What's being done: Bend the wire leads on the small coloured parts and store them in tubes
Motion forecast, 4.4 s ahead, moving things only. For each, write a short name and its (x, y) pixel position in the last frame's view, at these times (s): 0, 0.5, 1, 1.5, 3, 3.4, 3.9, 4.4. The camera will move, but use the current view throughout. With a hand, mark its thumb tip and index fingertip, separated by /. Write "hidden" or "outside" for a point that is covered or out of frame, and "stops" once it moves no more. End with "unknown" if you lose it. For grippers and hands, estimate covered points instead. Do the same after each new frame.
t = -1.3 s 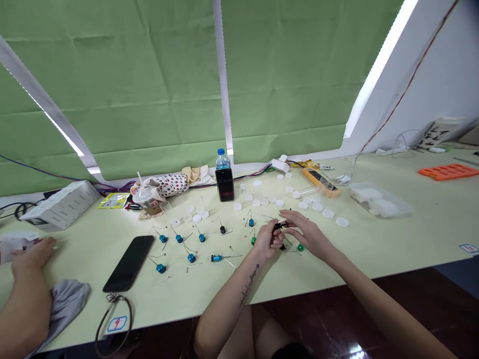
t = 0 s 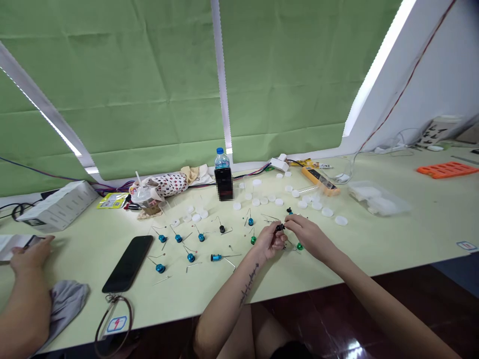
small black cap: (284, 226) (285, 224) (286, 215) (276, 212) hidden hidden hidden hidden
blue part with wire leads: (250, 221) (250, 221) (250, 221) (250, 221) (250, 213) (245, 217) (243, 214) (247, 214)
left hand: (281, 221)/(277, 234) (278, 218)/(277, 233) (275, 216)/(278, 227) (271, 231)/(279, 226) (249, 215)/(253, 211) (243, 214)/(249, 212) (246, 217)/(246, 211) (248, 219)/(249, 212)
right hand: (292, 229)/(285, 231) (290, 220)/(285, 223) (291, 218)/(286, 218) (278, 211)/(276, 214) (249, 205)/(250, 210) (252, 207)/(250, 211) (246, 200)/(248, 204) (252, 198)/(253, 204)

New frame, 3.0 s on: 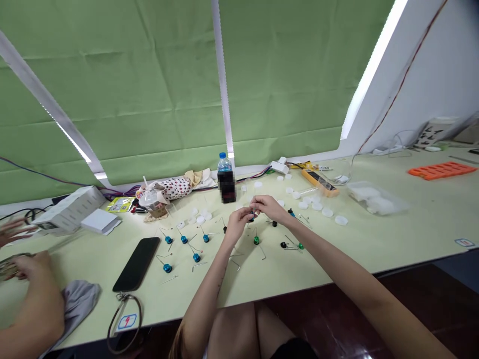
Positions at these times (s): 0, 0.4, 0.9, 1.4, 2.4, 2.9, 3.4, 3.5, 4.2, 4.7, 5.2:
blue part with wire leads: (252, 213) (248, 218) (246, 214) (250, 215) (245, 213) (242, 210) (242, 202) stops
small black cap: hidden hidden hidden hidden hidden (245, 214) (247, 204) stops
left hand: (252, 215)/(255, 212) (246, 214)/(252, 213) (249, 217)/(249, 211) (251, 219)/(252, 212) (242, 214)/(244, 212) (242, 213)/(240, 209) (244, 205)/(242, 201) stops

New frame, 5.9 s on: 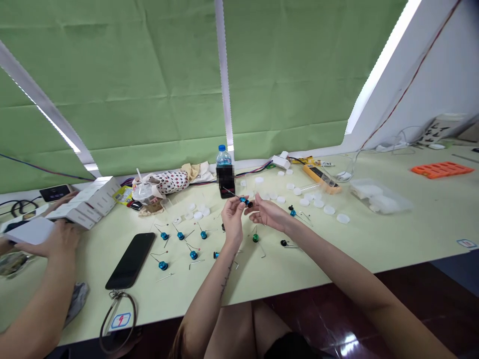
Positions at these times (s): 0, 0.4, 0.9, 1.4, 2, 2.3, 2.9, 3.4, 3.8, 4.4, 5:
blue part with wire leads: (243, 199) (244, 201) (242, 200) (242, 200) (234, 198) (239, 199) (239, 201) (240, 200) (247, 204) (247, 207) (249, 208)
small black cap: (250, 203) (251, 205) (248, 207) (249, 205) (251, 205) (244, 222) (243, 227) stops
left hand: (244, 203)/(243, 200) (245, 204)/(244, 200) (244, 203)/(243, 200) (243, 203)/(241, 199) (234, 201)/(232, 198) (238, 201)/(238, 195) (240, 203)/(239, 197) (241, 203)/(241, 198) (245, 204)/(248, 200) (245, 205)/(248, 202) (247, 205)/(251, 205)
right hand: (252, 200)/(249, 207) (251, 201)/(248, 209) (250, 204)/(248, 208) (251, 201)/(246, 205) (252, 208)/(250, 206) (247, 223)/(243, 224) (259, 219)/(254, 221) (262, 198)/(259, 199) (257, 199)/(255, 197) (260, 199)/(261, 203) (255, 206)/(254, 210)

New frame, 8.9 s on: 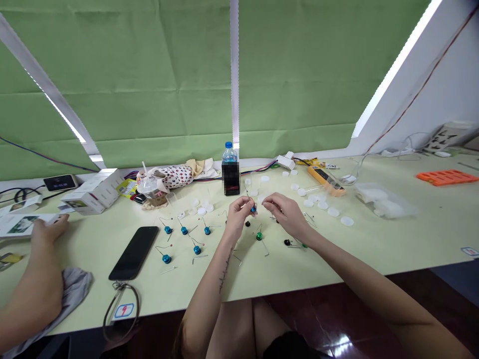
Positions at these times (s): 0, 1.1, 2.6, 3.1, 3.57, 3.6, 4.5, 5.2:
right hand: (265, 206)/(261, 208) (265, 203)/(263, 202) (258, 219)/(260, 221) (262, 192)/(261, 194) (253, 212)/(254, 215) (253, 212)/(254, 215) (252, 202)/(253, 202) (260, 201)/(258, 204)

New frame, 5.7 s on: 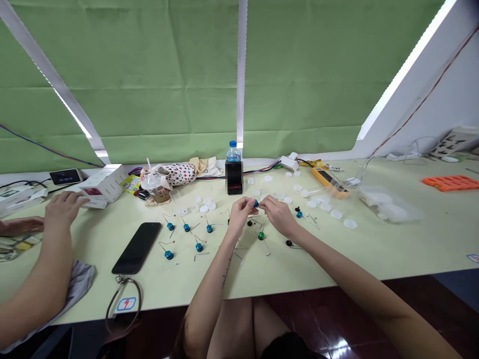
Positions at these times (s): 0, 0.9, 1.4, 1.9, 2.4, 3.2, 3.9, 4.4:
left hand: (254, 200)/(257, 203) (255, 203)/(254, 201) (254, 201)/(256, 207) (255, 201)/(262, 212) (264, 209)/(261, 199) (262, 210)/(261, 207) (260, 209)/(262, 205) (258, 204)/(258, 204)

